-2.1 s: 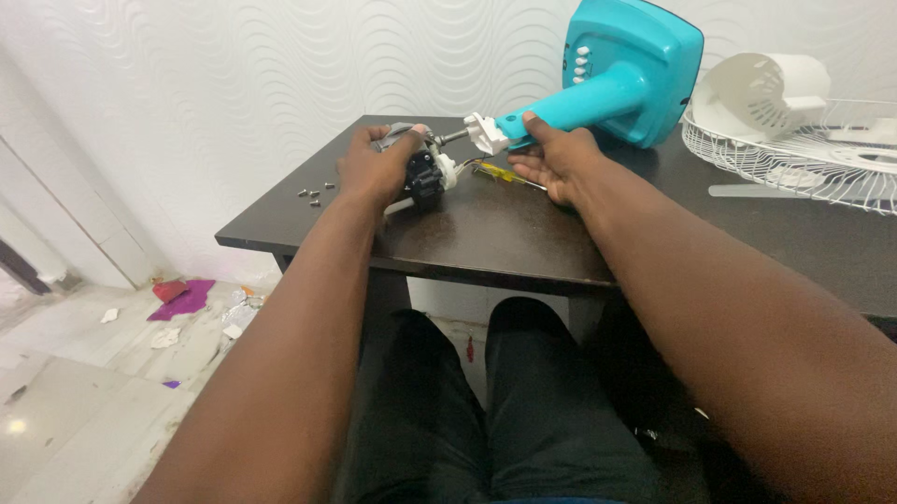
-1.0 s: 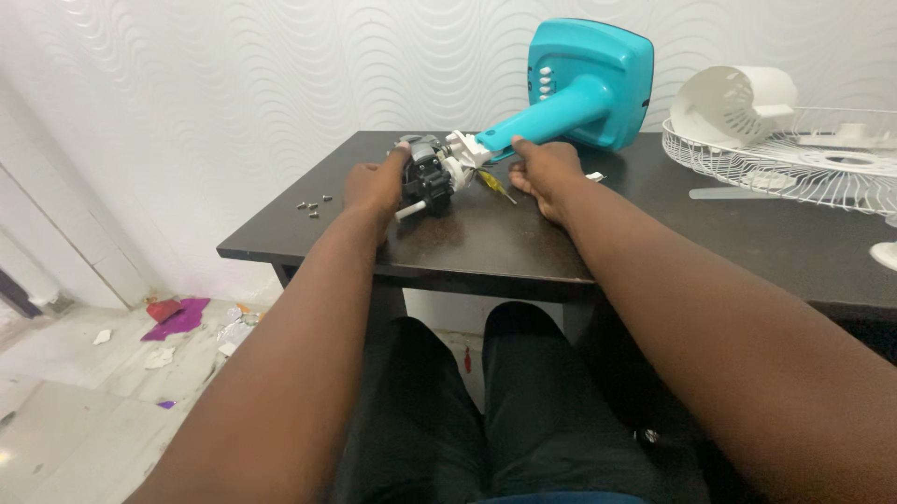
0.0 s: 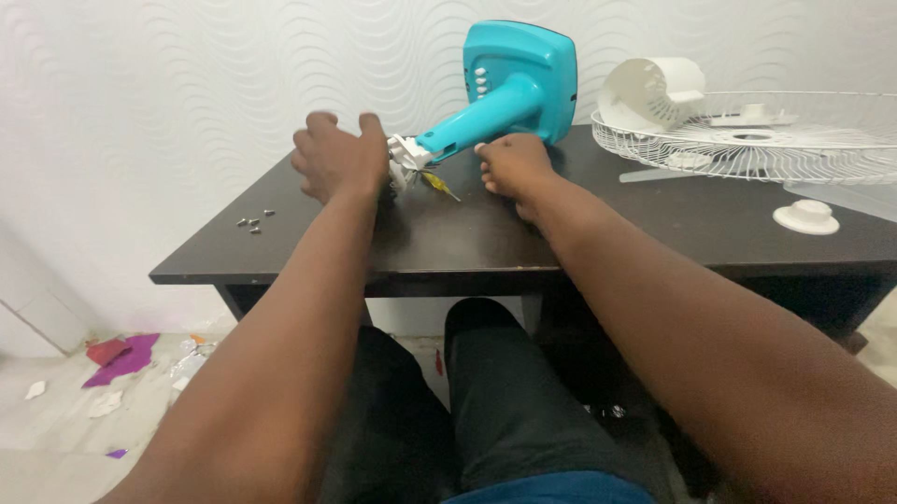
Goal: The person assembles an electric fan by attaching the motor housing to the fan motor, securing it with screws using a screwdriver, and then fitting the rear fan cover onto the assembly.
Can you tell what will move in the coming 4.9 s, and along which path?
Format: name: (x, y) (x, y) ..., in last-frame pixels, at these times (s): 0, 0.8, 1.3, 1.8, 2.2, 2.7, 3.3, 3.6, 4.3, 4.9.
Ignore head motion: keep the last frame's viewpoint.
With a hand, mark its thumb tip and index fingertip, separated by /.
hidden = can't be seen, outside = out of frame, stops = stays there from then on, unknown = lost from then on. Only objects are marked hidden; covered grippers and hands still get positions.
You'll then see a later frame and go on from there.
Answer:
round white perforated motor housing plate: (748, 116) (748, 116) (748, 116) (748, 116) (748, 116) (748, 116) (522, 89) (505, 43) (512, 61) (479, 95)
left hand: (368, 123)/(329, 123) (486, 69)/(484, 52) (477, 97)/(496, 71) (493, 116)/(488, 79) (488, 115)/(484, 94) (472, 114)/(467, 115) (495, 84)/(490, 103) (495, 78)/(495, 82) (505, 38)/(490, 75) (450, 106)/(451, 121)
right hand: (477, 146)/(480, 158) (500, 101)/(520, 93) (509, 110)/(529, 81) (520, 108)/(525, 82) (517, 111)/(509, 76) (516, 107)/(507, 71) (509, 95)/(503, 82) (507, 32)/(513, 34) (539, 10)/(539, 21) (499, 71)/(514, 69)

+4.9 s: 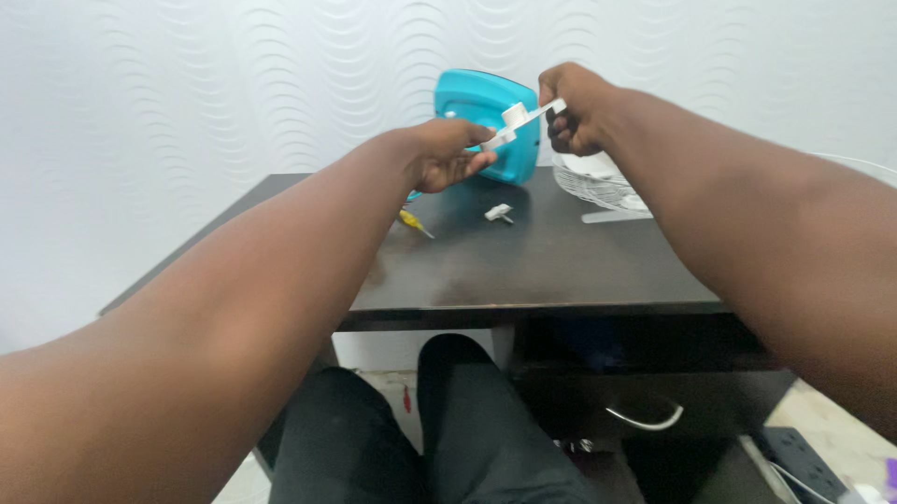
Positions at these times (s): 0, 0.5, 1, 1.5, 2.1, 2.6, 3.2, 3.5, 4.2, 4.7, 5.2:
grey metal fan motor: (167, 209) (167, 209) (409, 194) (405, 174) (404, 161) (403, 164) (400, 162) (401, 161) (410, 191) stops
round white perforated motor housing plate: (520, 122) (463, 133) (470, 136) (481, 92) (445, 83) (419, 97) (403, 100) (398, 101) (407, 149) (405, 145) (398, 146)
left hand: (492, 131)/(490, 145) (407, 137)/(403, 155) (420, 153)/(417, 172) (429, 144)/(402, 115) (431, 173)/(380, 135) (435, 178)/(390, 139) (435, 176)/(391, 140) (433, 176)/(386, 138) (435, 188)/(411, 141) (430, 179)/(408, 149) (426, 174)/(402, 141)
right hand: (543, 101)/(559, 99) (491, 117)/(479, 121) (494, 123)/(492, 126) (511, 87)/(505, 90) (485, 75)/(482, 79) (444, 83)/(433, 85) (420, 73)/(437, 83) (397, 71)/(408, 101) (415, 169)/(421, 137) (415, 161)/(423, 130) (405, 157)/(424, 133)

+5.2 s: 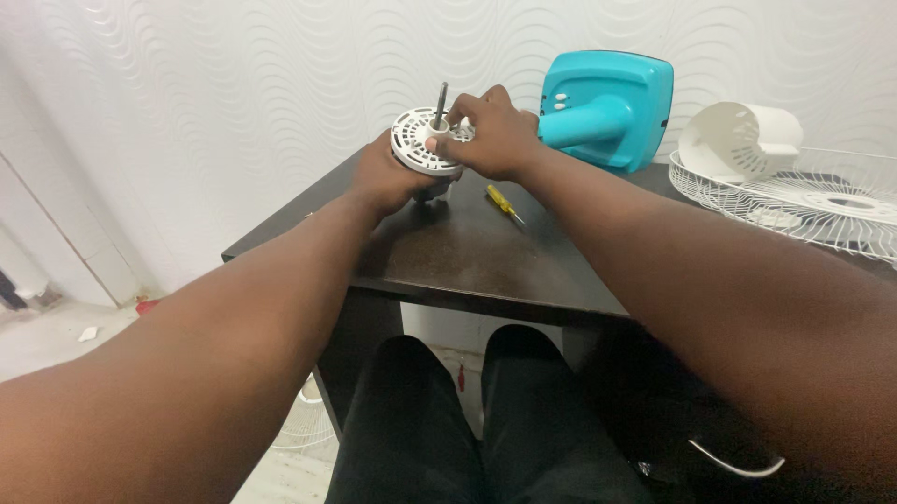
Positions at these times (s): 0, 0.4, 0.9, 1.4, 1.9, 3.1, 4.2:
grey metal fan motor: (432, 186) (432, 184) (429, 184) (430, 186) (432, 187) (421, 169) (420, 171)
round white perforated motor housing plate: (428, 141) (430, 135) (426, 138) (425, 139) (424, 140) (414, 128) (415, 130)
small metal screw: hidden hidden hidden hidden hidden (329, 217) (338, 158)
left hand: (455, 171)/(432, 135) (447, 177)/(424, 139) (447, 177)/(423, 140) (453, 175)/(428, 136) (450, 175)/(428, 138) (380, 166)/(366, 150) (340, 159)/(335, 155)
right hand: (434, 152)/(454, 127) (431, 137)/(456, 120) (432, 142)/(451, 124) (434, 148)/(439, 120) (429, 149)/(438, 123) (414, 138)/(427, 113) (410, 137)/(428, 115)

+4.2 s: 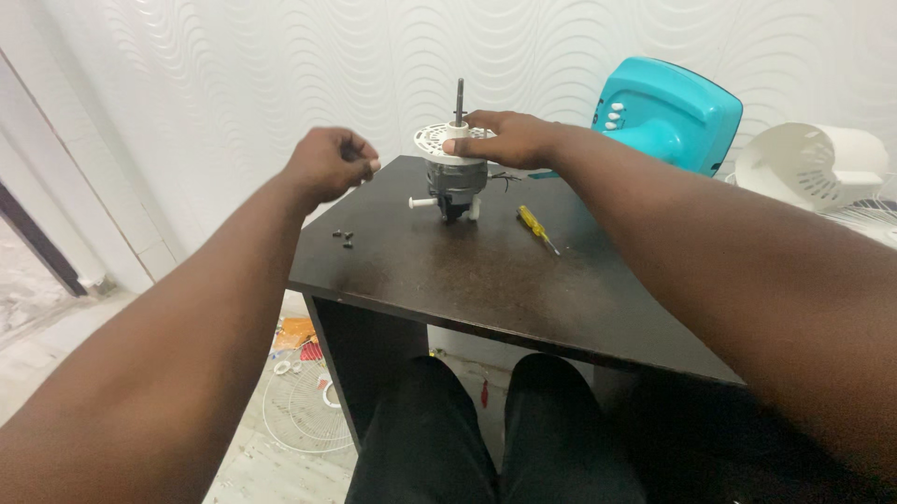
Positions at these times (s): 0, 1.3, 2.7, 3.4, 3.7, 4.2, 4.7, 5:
yellow screwdriver: (534, 225) (534, 225) (534, 225) (525, 215) (512, 219) (473, 116) (468, 130) (470, 129)
small metal screw: (374, 167) (430, 133) hidden hidden hidden hidden hidden hidden
left hand: (376, 167)/(372, 163) (434, 128)/(430, 129) (473, 184)/(435, 126) (477, 184)/(446, 130) (467, 181)/(435, 126) (466, 178)/(434, 125) (470, 180)/(427, 121) (465, 178)/(434, 126)
right hand: (448, 149)/(467, 124) (446, 149)/(461, 127) (468, 137)/(471, 122) (523, 225)/(548, 220) (509, 212)/(507, 219) (450, 164)/(472, 126) (469, 160)/(473, 129) (471, 159)/(476, 134)

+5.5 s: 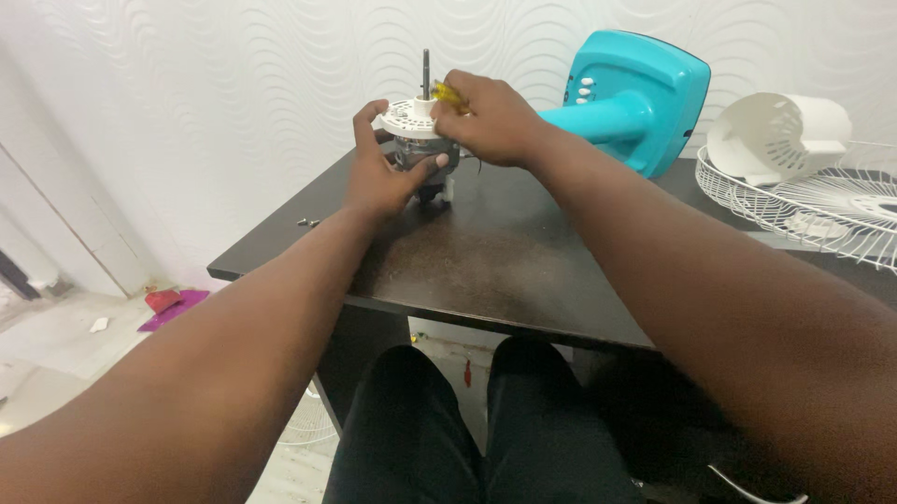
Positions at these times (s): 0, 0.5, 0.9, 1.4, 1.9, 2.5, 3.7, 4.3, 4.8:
yellow screwdriver: (447, 95) (422, 54) (408, 55) (403, 50) (399, 51) (395, 53) (407, 54) stops
right hand: (443, 115)/(457, 111) (415, 19)/(429, 26) (395, 28)/(413, 26) (395, 11)/(397, 25) unknown

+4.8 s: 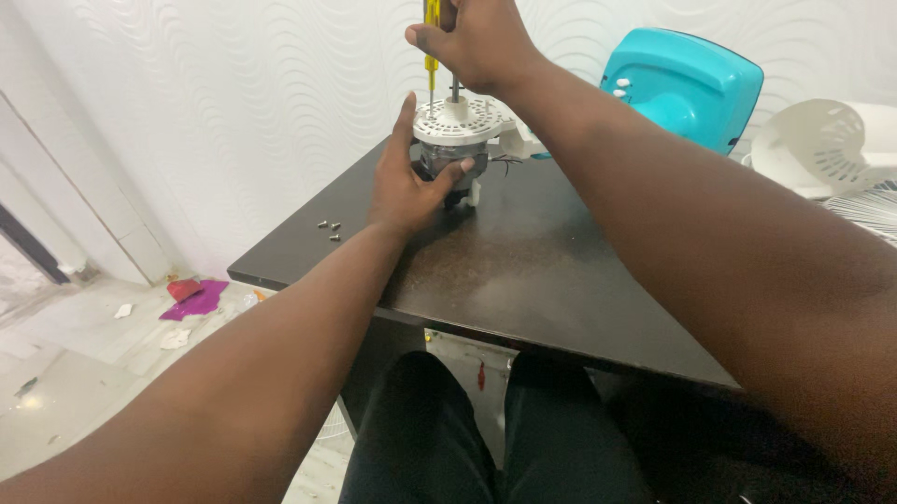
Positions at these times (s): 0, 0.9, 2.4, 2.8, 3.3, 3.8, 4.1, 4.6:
yellow screwdriver: (432, 59) hidden (510, 95) (501, 102) stops
small metal screw: (335, 225) (335, 225) (335, 225) (335, 225) (333, 226) (331, 227) (349, 189) (458, 116)
left hand: (468, 167)/(407, 91) (465, 165)/(403, 96) (456, 147)/(401, 108) (453, 145)/(408, 106) (395, 163)/(375, 154) (332, 229)/(326, 222) (356, 186)/(344, 188) (457, 116)/(439, 120)
right hand: (412, 35)/(441, 27) outside/(485, 27) (471, 132)/(503, 112) (464, 134)/(487, 108) (464, 132)/(484, 111) stops

